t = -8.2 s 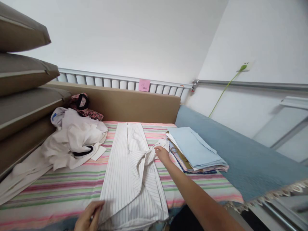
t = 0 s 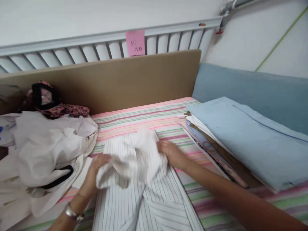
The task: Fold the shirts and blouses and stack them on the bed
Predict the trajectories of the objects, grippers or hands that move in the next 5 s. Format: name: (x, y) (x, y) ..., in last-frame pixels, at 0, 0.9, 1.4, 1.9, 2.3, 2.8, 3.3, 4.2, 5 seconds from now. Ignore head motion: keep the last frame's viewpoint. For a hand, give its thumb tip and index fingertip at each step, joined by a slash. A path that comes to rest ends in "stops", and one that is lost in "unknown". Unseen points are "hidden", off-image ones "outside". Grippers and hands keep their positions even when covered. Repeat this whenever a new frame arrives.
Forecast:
white pinstriped shirt: (142, 186) (142, 186) (144, 202) (143, 229) outside outside outside (143, 202) (143, 201)
right hand: (157, 150)/(153, 149) (136, 147)/(136, 137) (148, 162)/(145, 152) outside outside unknown

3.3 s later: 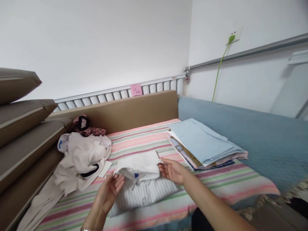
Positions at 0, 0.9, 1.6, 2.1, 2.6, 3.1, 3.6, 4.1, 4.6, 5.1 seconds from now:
white pinstriped shirt: (142, 183) (141, 178) (141, 181) (143, 181) (142, 182) (143, 177) (164, 142) (198, 144) (196, 141) (196, 141)
left hand: (116, 173)/(118, 173) (144, 191)/(146, 177) (119, 169)/(118, 175) (119, 167)/(119, 170) (118, 171)/(115, 172) (122, 169)/(119, 172) unknown
right hand: (161, 159)/(159, 164) (151, 177)/(150, 168) (159, 162)/(160, 157) (159, 159)/(158, 161) (160, 159)/(160, 157) (155, 161)/(154, 161) (182, 139)/(178, 137) (219, 147)/(218, 143) (218, 145)/(217, 142) (217, 146)/(217, 144)

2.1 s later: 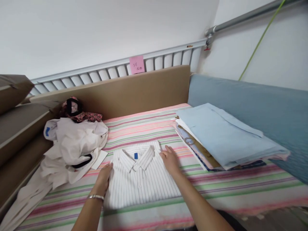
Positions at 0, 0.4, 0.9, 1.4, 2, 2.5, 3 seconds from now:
white pinstriped shirt: (141, 178) (140, 179) (142, 174) (173, 141) (216, 137) (212, 133) (213, 134)
right hand: (161, 153)/(160, 155) (162, 153)/(162, 150) (157, 156)/(155, 155) (201, 136)/(193, 132) (250, 145)/(246, 139) (248, 143)/(244, 137) (245, 143)/(243, 139)

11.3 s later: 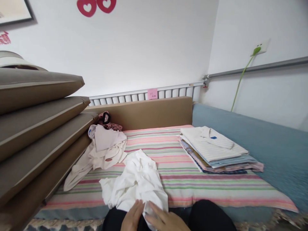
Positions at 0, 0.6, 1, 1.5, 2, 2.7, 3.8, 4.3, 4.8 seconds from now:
white blouse with black collar: (137, 184) (141, 174) (142, 177) (138, 176) (143, 188) (139, 193) (137, 198) (130, 196) (140, 201)
left hand: (141, 225)/(144, 205) (115, 165)/(117, 167) (142, 195)/(138, 180) (111, 156)/(111, 156) (124, 178)/(128, 173) (118, 175)/(115, 182) (130, 184)/(131, 178) (148, 196)/(148, 185) (118, 189)/(119, 186)
right hand: (156, 228)/(145, 215) (166, 151)/(169, 156) (165, 148)/(164, 152) (169, 152)/(171, 155) (168, 170)/(169, 172) (165, 180)/(162, 178) (157, 191)/(152, 185) (155, 195)/(150, 193) (169, 192)/(166, 190)

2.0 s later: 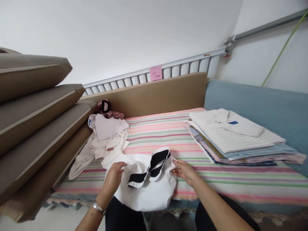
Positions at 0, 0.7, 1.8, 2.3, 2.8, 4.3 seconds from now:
white blouse with black collar: (143, 180) (139, 185) (134, 196) (125, 195) (139, 196) (101, 174)
left hand: (123, 170)/(128, 165) (116, 167)/(113, 173) (125, 182)/(127, 173) (144, 198)/(146, 184) (114, 183)/(117, 179) (35, 104)/(47, 103)
right hand: (172, 161)/(173, 163) (168, 172)/(165, 169) (157, 189)/(152, 180) (154, 194)/(148, 191) (172, 189)/(168, 184) (165, 69)/(165, 81)

